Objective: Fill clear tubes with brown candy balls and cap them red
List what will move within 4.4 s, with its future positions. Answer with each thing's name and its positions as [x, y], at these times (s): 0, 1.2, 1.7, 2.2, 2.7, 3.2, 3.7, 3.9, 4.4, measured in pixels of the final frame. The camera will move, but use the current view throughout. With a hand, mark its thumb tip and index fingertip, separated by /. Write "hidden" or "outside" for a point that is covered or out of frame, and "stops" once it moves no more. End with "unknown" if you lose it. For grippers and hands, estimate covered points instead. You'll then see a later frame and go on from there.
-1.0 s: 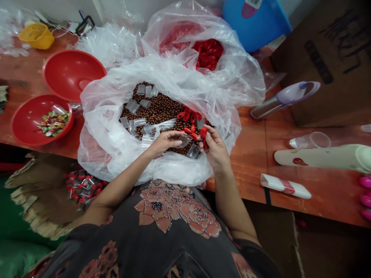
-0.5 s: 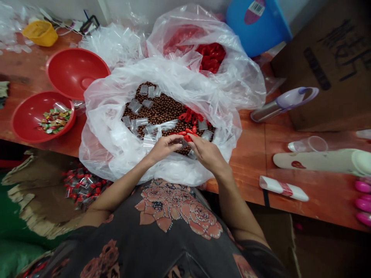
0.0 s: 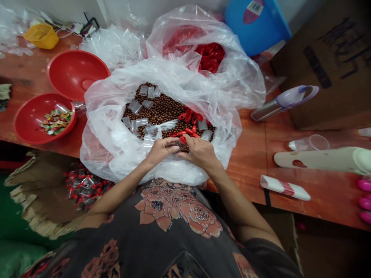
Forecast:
clear plastic tube: [179, 145] [171, 149] [174, 151] [169, 156] hidden hidden hidden hidden hidden
red cap with loop: [184, 139] [173, 141] [176, 142] [170, 147] hidden hidden hidden hidden hidden
clear plastic tube: hidden hidden hidden hidden [195, 151] [180, 145] [183, 139] [184, 136] [187, 129]
left hand: [179, 148]/[182, 140] [173, 135]/[184, 134] [170, 130]/[186, 141] [168, 137]/[179, 137] [147, 141]/[156, 141] [181, 144]/[181, 144] [189, 137]/[184, 130] [187, 139]/[184, 130] [188, 137]/[182, 128]
right hand: [176, 152]/[184, 136] [173, 156]/[173, 138] [173, 154]/[175, 134] [167, 162]/[169, 139] [195, 151]/[195, 145] [188, 144]/[184, 138] [201, 138]/[195, 134] [203, 137]/[198, 130] [208, 137]/[202, 131]

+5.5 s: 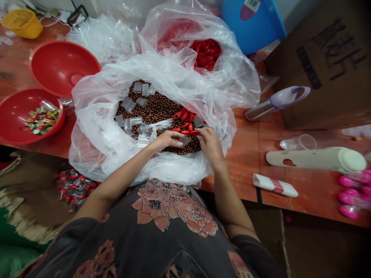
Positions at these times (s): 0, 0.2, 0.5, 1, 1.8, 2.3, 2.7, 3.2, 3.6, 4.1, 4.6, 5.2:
clear plastic tube: [184, 141] [180, 139] [177, 138] [178, 138] [178, 144] [177, 144] [175, 144] [172, 154] [168, 153] [168, 154] [161, 155] hidden
red cap with loop: [190, 132] [186, 131] [188, 136] [191, 131] [189, 141] [180, 138] [178, 137] [173, 146] [173, 144] [171, 145] [162, 147] hidden
left hand: [182, 146]/[185, 138] [181, 144]/[183, 136] [177, 142]/[179, 134] [176, 143]/[178, 135] [179, 147]/[181, 141] [177, 147]/[180, 140] [177, 147]/[177, 140] [172, 137]/[182, 136] [164, 132]/[178, 135] [168, 132]/[173, 151] [159, 139]/[167, 137] [114, 138]/[117, 135]
right hand: [199, 136]/[193, 130] [190, 138]/[185, 132] [190, 137]/[187, 135] [191, 131]/[189, 124] [189, 139]/[195, 130] [185, 142]/[180, 135] [176, 150]/[177, 135] [169, 158]/[168, 142] [177, 151]/[179, 137] [166, 163]/[167, 140] [163, 164]/[164, 141] [186, 136]/[180, 131]

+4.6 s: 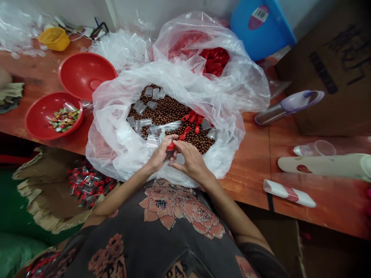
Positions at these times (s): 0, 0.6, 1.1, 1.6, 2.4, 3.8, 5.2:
clear plastic tube: hidden hidden hidden [180, 143] [194, 139] [190, 141] [170, 142]
red cap with loop: [185, 133] [185, 133] [185, 133] [185, 133] [224, 130] [195, 134] [173, 131]
left hand: [169, 137]/[176, 136] [128, 135]/[130, 133] [159, 134]/[164, 131] [181, 144]/[181, 137] [195, 144]/[192, 143] [189, 146]/[192, 141] [166, 124]/[182, 127]
right hand: [172, 163]/[174, 140] [194, 137]/[189, 133] [203, 142]/[197, 138] [197, 149]/[192, 149] [223, 133]/[228, 120] [198, 138]/[194, 131] [192, 150]/[188, 150]

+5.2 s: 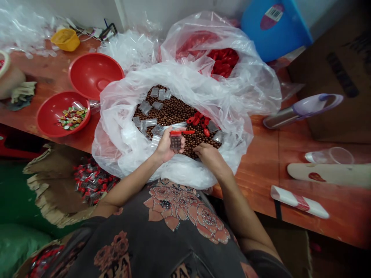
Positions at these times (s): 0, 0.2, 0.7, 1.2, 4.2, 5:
clear plastic tube: [175, 143] [178, 145] [185, 151] [181, 149] hidden hidden
red cap with loop: [180, 133] [183, 137] [188, 145] [187, 141] hidden hidden
left hand: [172, 125]/[188, 128] [176, 127]/[190, 132] [186, 134]/[197, 142] [177, 127]/[194, 134] [197, 139]/[196, 133] [186, 138]/[188, 134]
right hand: [197, 152]/[193, 152] [201, 143]/[197, 139] [190, 144]/[186, 142] [204, 144]/[197, 140] [228, 209]/[207, 207] [201, 132]/[201, 127]

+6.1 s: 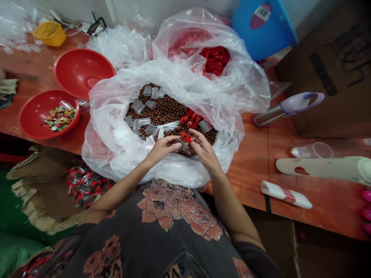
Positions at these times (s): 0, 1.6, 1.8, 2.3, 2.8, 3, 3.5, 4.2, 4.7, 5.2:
clear plastic tube: [181, 144] [175, 154] [176, 154] [168, 157] hidden hidden hidden hidden hidden hidden
red cap with loop: [186, 137] [182, 145] [178, 146] [168, 149] hidden hidden hidden hidden hidden hidden
clear plastic tube: [188, 150] [188, 150] [188, 150] [188, 150] [187, 150] [182, 142] [177, 146] [189, 131] [179, 129] [172, 133]
clear plastic tube: [205, 126] [205, 126] [205, 126] [205, 126] [205, 126] [205, 126] [205, 126] [201, 125] [203, 129] [210, 139]
left hand: [182, 145]/[185, 139] [176, 139]/[183, 139] [172, 135]/[186, 145] [167, 140]/[176, 140] [77, 152]/[71, 151] [143, 141]/[144, 138] [184, 143]/[177, 136] [190, 135]/[184, 127] [181, 135]/[178, 126] [174, 139]/[174, 129]
right hand: [191, 142]/[187, 131] [188, 145]/[189, 139] [177, 153]/[179, 141] [166, 164]/[168, 142] [192, 149]/[183, 146] [182, 146]/[179, 140] [204, 128]/[204, 118] [202, 128]/[199, 118] [200, 130]/[202, 120] [192, 142]/[189, 141]

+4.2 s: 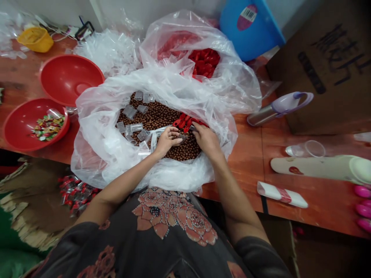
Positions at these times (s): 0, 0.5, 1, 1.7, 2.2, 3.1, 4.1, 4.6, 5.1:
clear plastic tube: [181, 136] [170, 135] [163, 140] [166, 147] [170, 149] [153, 146] [165, 149] [165, 151] [167, 155]
red cap with loop: hidden hidden [177, 123] [176, 122] [161, 138] [160, 144] [166, 147] [166, 150] [170, 152]
clear plastic tube: [194, 129] [196, 133] [203, 143] hidden hidden [206, 142] stops
left hand: [183, 140]/[177, 131] [172, 142]/[169, 132] [166, 146]/[166, 135] [167, 151]/[169, 142] [171, 152]/[173, 144] [154, 148]/[157, 141] [166, 151]/[168, 142] [169, 154]/[171, 145] [172, 158]/[174, 150]
right hand: [195, 132]/[192, 122] [192, 135]/[195, 124] [186, 146]/[183, 145] [179, 129]/[179, 123] [180, 144]/[177, 140] [168, 144]/[164, 139] [173, 146]/[168, 140] [167, 158]/[167, 139] [167, 161]/[172, 145]

